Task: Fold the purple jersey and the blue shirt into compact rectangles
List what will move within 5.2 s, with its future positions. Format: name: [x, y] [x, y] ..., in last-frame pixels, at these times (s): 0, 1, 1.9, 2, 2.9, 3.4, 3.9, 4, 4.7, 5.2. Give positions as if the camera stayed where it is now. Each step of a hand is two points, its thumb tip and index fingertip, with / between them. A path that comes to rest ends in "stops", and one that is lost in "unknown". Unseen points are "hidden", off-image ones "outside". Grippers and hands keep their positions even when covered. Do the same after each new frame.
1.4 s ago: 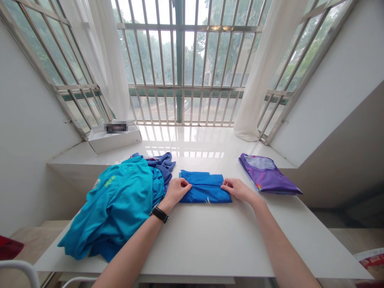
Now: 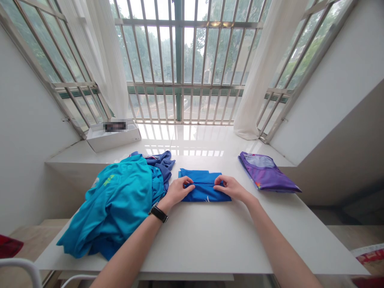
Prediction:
left hand: [194, 185]/[193, 184] [193, 185]/[193, 186] [194, 182]/[193, 186] [193, 181]/[193, 186] [191, 182]/[188, 186] [190, 182]/[187, 187] [188, 182]/[187, 186] [188, 182]/[187, 186] [195, 191]/[202, 192] [198, 186]/[193, 186]
right hand: [215, 187]/[216, 187] [215, 183]/[217, 187] [206, 188]/[204, 185] [204, 189]/[204, 188] [217, 184]/[224, 189] [218, 180]/[224, 187] [220, 181]/[224, 185] [220, 181]/[224, 185] [220, 189]/[226, 194] [219, 182]/[220, 183]

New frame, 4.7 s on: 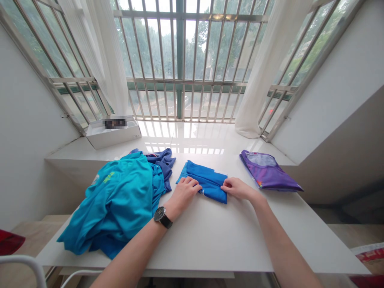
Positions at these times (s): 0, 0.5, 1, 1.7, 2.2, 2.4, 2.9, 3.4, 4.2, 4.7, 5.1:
blue marathon shirt: [203, 181] [202, 183] [200, 191] [204, 200] [204, 197] stops
left hand: [195, 189]/[203, 190] [199, 184]/[193, 184] [199, 188]/[196, 180] [199, 200]/[204, 190] [193, 191]/[198, 190] [193, 191]/[198, 190] [194, 192]/[195, 189] [192, 192]/[192, 191] [184, 191]/[185, 194] [181, 190]/[184, 193] [183, 191]/[181, 194]
right hand: [221, 187]/[227, 192] [220, 180]/[221, 181] [208, 207]/[214, 208] [213, 186]/[214, 185] [214, 185]/[216, 187] [212, 182]/[212, 183] [210, 182]/[216, 189] [211, 183]/[214, 187] [213, 185]/[216, 187] stops

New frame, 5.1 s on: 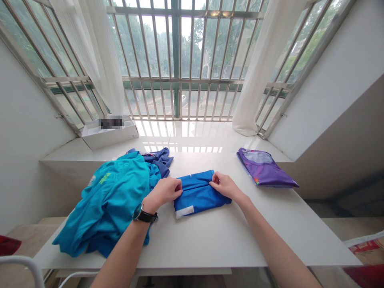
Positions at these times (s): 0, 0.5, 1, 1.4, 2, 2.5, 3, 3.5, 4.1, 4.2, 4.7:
left hand: [181, 190]/[179, 193] [178, 190]/[171, 195] [177, 195]/[171, 198] [175, 196]/[172, 197] [174, 199]/[173, 200] [172, 196]/[172, 197] [176, 192]/[175, 193] [178, 189]/[180, 187] [176, 189]/[176, 192] [179, 189]/[178, 192] [183, 192]/[179, 194]
right hand: [212, 182]/[214, 183] [202, 189]/[201, 188] [202, 190]/[201, 190] [202, 189]/[200, 190] [202, 190]/[200, 189] [202, 191]/[202, 191] [205, 188]/[203, 190] [204, 188]/[202, 189] [203, 187]/[202, 188] stops

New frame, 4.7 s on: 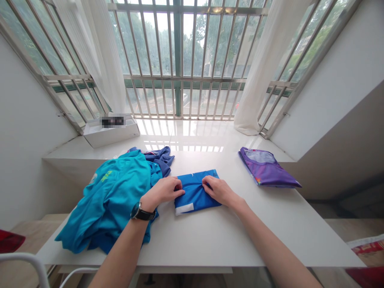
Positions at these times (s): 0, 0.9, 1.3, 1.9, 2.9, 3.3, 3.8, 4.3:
left hand: [185, 191]/[180, 192] [180, 187]/[178, 189] [178, 185]/[180, 186] [195, 185]/[194, 187] [188, 184]/[191, 186] [193, 183]/[192, 187] [188, 183]/[189, 185] [186, 182]/[187, 185]

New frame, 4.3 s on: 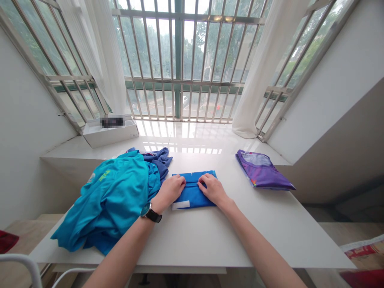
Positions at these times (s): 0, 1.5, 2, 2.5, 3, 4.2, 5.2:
left hand: [183, 183]/[184, 186] [191, 184]/[192, 184] [191, 185]/[191, 186] [192, 186]/[192, 184] [192, 187]/[193, 184] [193, 186]/[191, 186] [190, 187]/[190, 179]
right hand: [199, 182]/[199, 184] [200, 181]/[200, 182] [201, 181]/[202, 184] [200, 182]/[202, 184] [200, 182]/[201, 184] [198, 184]/[197, 176] [203, 179]/[201, 172]

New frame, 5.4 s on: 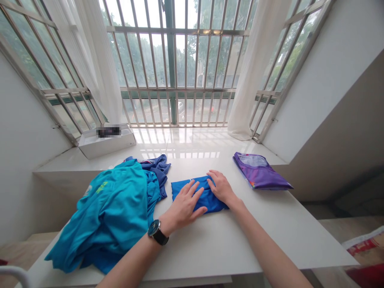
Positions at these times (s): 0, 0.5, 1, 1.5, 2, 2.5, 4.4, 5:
blue marathon shirt: [200, 196] [196, 203] [196, 203] [193, 199] [196, 193] [192, 198] [176, 189] [202, 182]
left hand: [203, 207]/[203, 190] [209, 224]/[207, 198] [207, 222]/[214, 207] [201, 206]/[208, 204] [196, 185]/[200, 185] [182, 176]/[191, 176] [163, 173]/[172, 171] [187, 164]/[193, 161]
right hand: [208, 179]/[205, 175] [208, 184]/[211, 190] [209, 185]/[215, 194] [207, 181]/[208, 191] [216, 195]/[207, 189] [201, 193]/[196, 192] [192, 194]/[185, 193] [221, 192]/[215, 189]

